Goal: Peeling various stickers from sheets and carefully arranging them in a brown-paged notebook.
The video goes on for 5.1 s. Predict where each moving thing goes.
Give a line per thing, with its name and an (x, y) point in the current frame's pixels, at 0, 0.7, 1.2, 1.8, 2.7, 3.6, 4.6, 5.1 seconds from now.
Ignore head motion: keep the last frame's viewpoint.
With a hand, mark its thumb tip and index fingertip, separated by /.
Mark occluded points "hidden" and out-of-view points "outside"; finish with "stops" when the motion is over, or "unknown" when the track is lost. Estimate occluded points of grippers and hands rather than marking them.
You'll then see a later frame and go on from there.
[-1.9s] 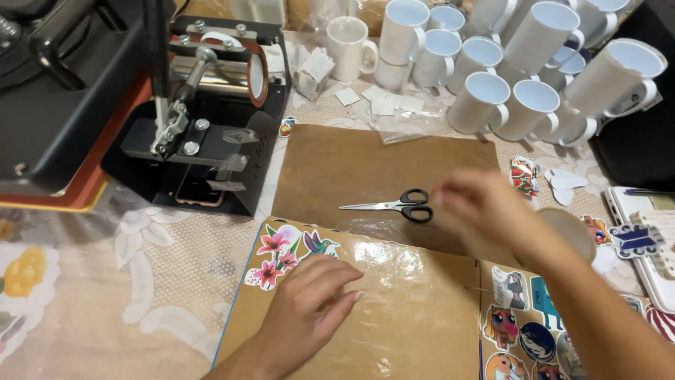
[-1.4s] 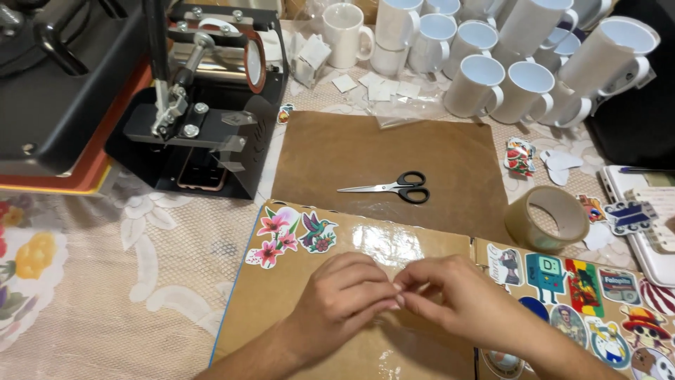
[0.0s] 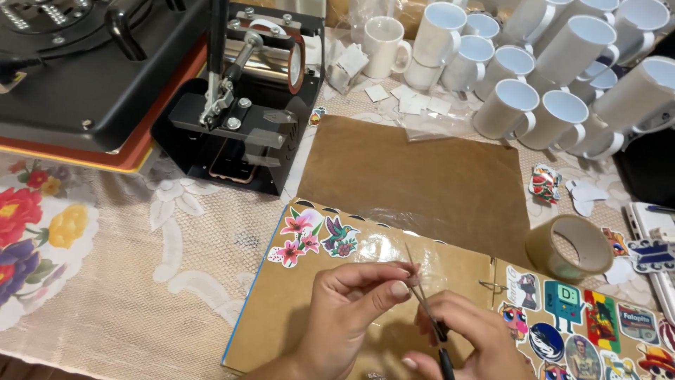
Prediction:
black-handled scissors: (428, 311) (436, 313) (417, 295) (407, 300) (420, 302) stops
navy BTS logo sticker: (654, 254) (654, 254) (654, 254) (654, 254) hidden hidden (432, 364) (432, 370)
small piece of clear tape: (412, 281) (421, 290) (398, 258) (396, 267) (385, 271) (415, 298) hidden hidden
left hand: (406, 289)/(404, 275) (403, 295)/(413, 277) (403, 280)/(406, 262) (394, 277)/(389, 259) (382, 284)/(382, 265) (409, 322)/(413, 308) (412, 366)/(424, 359) (418, 377)/(430, 373)
right hand: (400, 356)/(415, 332) (411, 331)/(418, 320) (431, 306)/(427, 296) (413, 331)/(422, 308) (588, 286)/(612, 266) unknown

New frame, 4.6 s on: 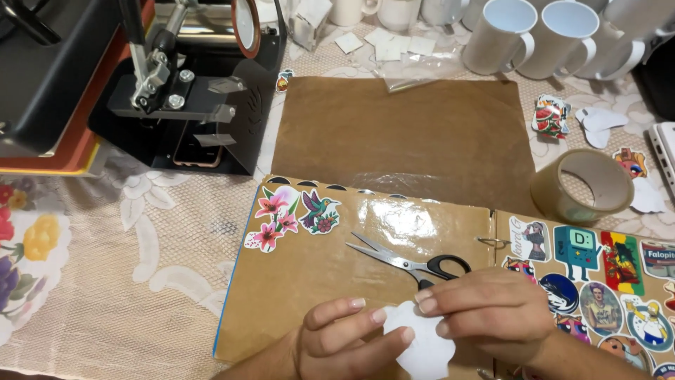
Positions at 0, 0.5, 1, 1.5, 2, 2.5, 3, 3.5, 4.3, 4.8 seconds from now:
black-handled scissors: (411, 266) (411, 266) (411, 266) (411, 266) (416, 277) (421, 300) stops
roll of packing tape: (582, 186) (582, 186) (582, 186) (582, 186) (582, 186) (582, 186) (582, 186) (582, 186) (574, 182) (416, 145)
navy BTS logo sticker: (420, 340) (422, 345) (424, 351) (435, 251) (369, 201) (361, 222) (358, 220) (357, 223) (356, 209) (358, 218)
left hand: (395, 347)/(407, 338) (405, 356)/(416, 352) (405, 358)/(376, 319) (389, 299)/(339, 217) (353, 330)/(357, 251) (347, 291)/(336, 217) (350, 288)/(333, 216) (349, 288)/(344, 222) (351, 283)/(360, 218) (346, 244)/(363, 201)
right hand: (461, 334)/(437, 329) (443, 329)/(439, 332) (432, 329)/(437, 328) (453, 248)/(445, 239) (380, 192)/(378, 191) (357, 207)/(355, 178) (357, 201)/(357, 180) (358, 216)/(354, 189) (557, 206)/(571, 203) (412, 173)/(418, 170)

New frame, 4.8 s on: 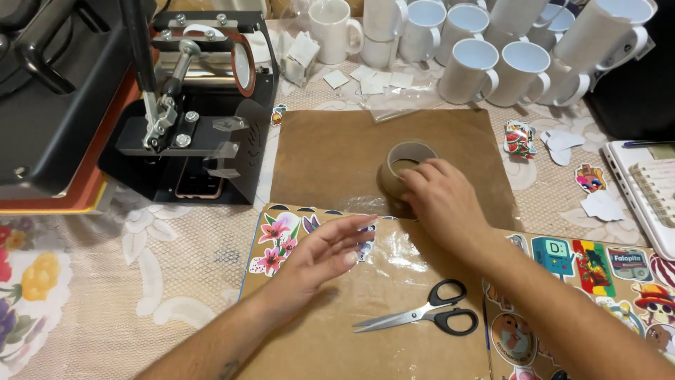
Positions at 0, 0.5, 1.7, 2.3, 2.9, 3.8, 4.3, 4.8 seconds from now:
black-handled scissors: (424, 312) (424, 312) (462, 294) (424, 314) (433, 301) (426, 309) (399, 298) (399, 298)
navy BTS logo sticker: (602, 206) (602, 206) (602, 206) (602, 206) (602, 206) (602, 206) (597, 206) (494, 246)
small piece of clear tape: hidden (395, 259) (386, 273) (404, 291) hidden hidden hidden hidden
left hand: (354, 262)/(366, 223) (379, 281)/(397, 247) (381, 281)/(381, 273) (397, 292)/(399, 287) (375, 285)/(384, 269) (382, 278)/(375, 265) (375, 277)/(373, 268) (394, 303)/(354, 245)
right hand: (407, 195)/(412, 193) (408, 256)/(409, 253) (459, 333)/(444, 286) (405, 369)/(421, 343) (416, 311)/(431, 302) (443, 349)/(410, 296) (605, 225)/(597, 218) (516, 256)/(521, 250)

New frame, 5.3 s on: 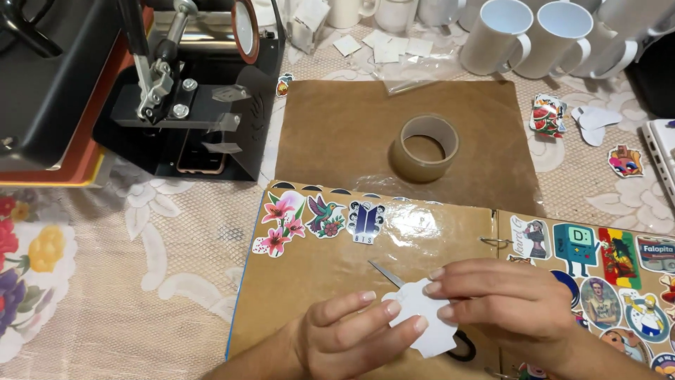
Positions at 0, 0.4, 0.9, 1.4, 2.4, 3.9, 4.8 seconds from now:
navy BTS logo sticker: (424, 318) (426, 316) (433, 323) (436, 335) (402, 224) stops
orange-haired cartoon girl sticker: (625, 161) (625, 161) (625, 161) (625, 161) (625, 161) (624, 159) (462, 265)
left hand: (402, 338)/(419, 326) (400, 333)/(415, 325) (399, 334)/(399, 316) (391, 347)/(399, 335) (440, 342)/(423, 257) (407, 274)/(403, 265) (412, 295)/(423, 287)
right hand: (458, 321)/(446, 315) (450, 318)/(446, 314) (453, 325)/(450, 318) (428, 304)/(431, 300) (400, 209)/(401, 182) (616, 182)/(620, 140) (490, 246)/(480, 214)

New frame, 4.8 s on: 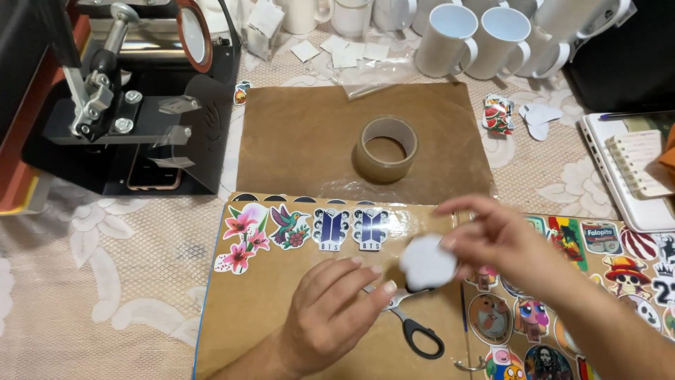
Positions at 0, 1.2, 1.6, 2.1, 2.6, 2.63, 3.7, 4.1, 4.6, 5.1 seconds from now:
orange-haired cartoon girl sticker: (427, 262) (396, 303) (390, 257) (376, 252) (415, 231) (414, 231) (404, 228) stops
left hand: (378, 297)/(387, 288) (392, 317)/(390, 298) (362, 281)/(372, 258) (367, 271)/(376, 264) (415, 347)/(401, 258) (415, 347)/(402, 257) (417, 339)/(403, 259) (214, 202)/(218, 186) (167, 160)/(169, 151) (149, 164)/(166, 160)
right hand: (452, 240)/(442, 210) (408, 285)/(400, 255) (406, 264)/(398, 257) (393, 241)/(393, 245) (425, 221)/(424, 198) (423, 220)/(423, 197) (405, 231)/(417, 205) (438, 217)/(448, 196) (448, 221)/(448, 205) (452, 218)/(448, 206)

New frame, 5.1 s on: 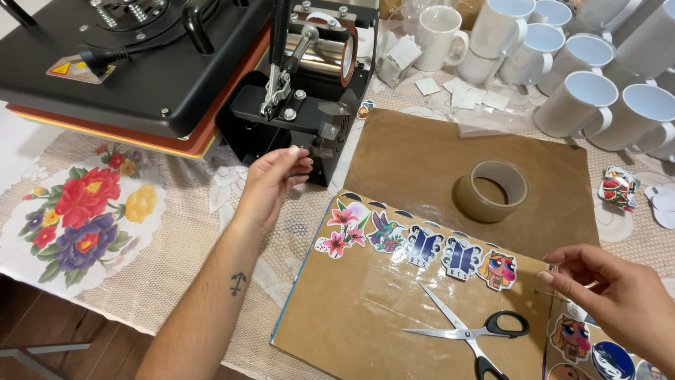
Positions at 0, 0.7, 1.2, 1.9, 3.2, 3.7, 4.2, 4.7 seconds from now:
strip of clear tape: (311, 156) (464, 277) (507, 283) (522, 313) (520, 319) (508, 321) (522, 323) (522, 329)
left hand: (295, 153)/(305, 154) (437, 252)/(434, 245) (471, 275)/(471, 268) (480, 330)/(500, 326) (486, 316)/(489, 278) (483, 313)/(486, 305) (481, 342)/(488, 272) (502, 332)/(506, 319)
right hand: (549, 280)/(546, 268) (492, 285)/(514, 227) (512, 279)/(511, 275) (526, 317)/(515, 304) (531, 322)/(536, 315) (507, 330)/(547, 338) (558, 353)/(533, 328) (519, 337)/(526, 323)

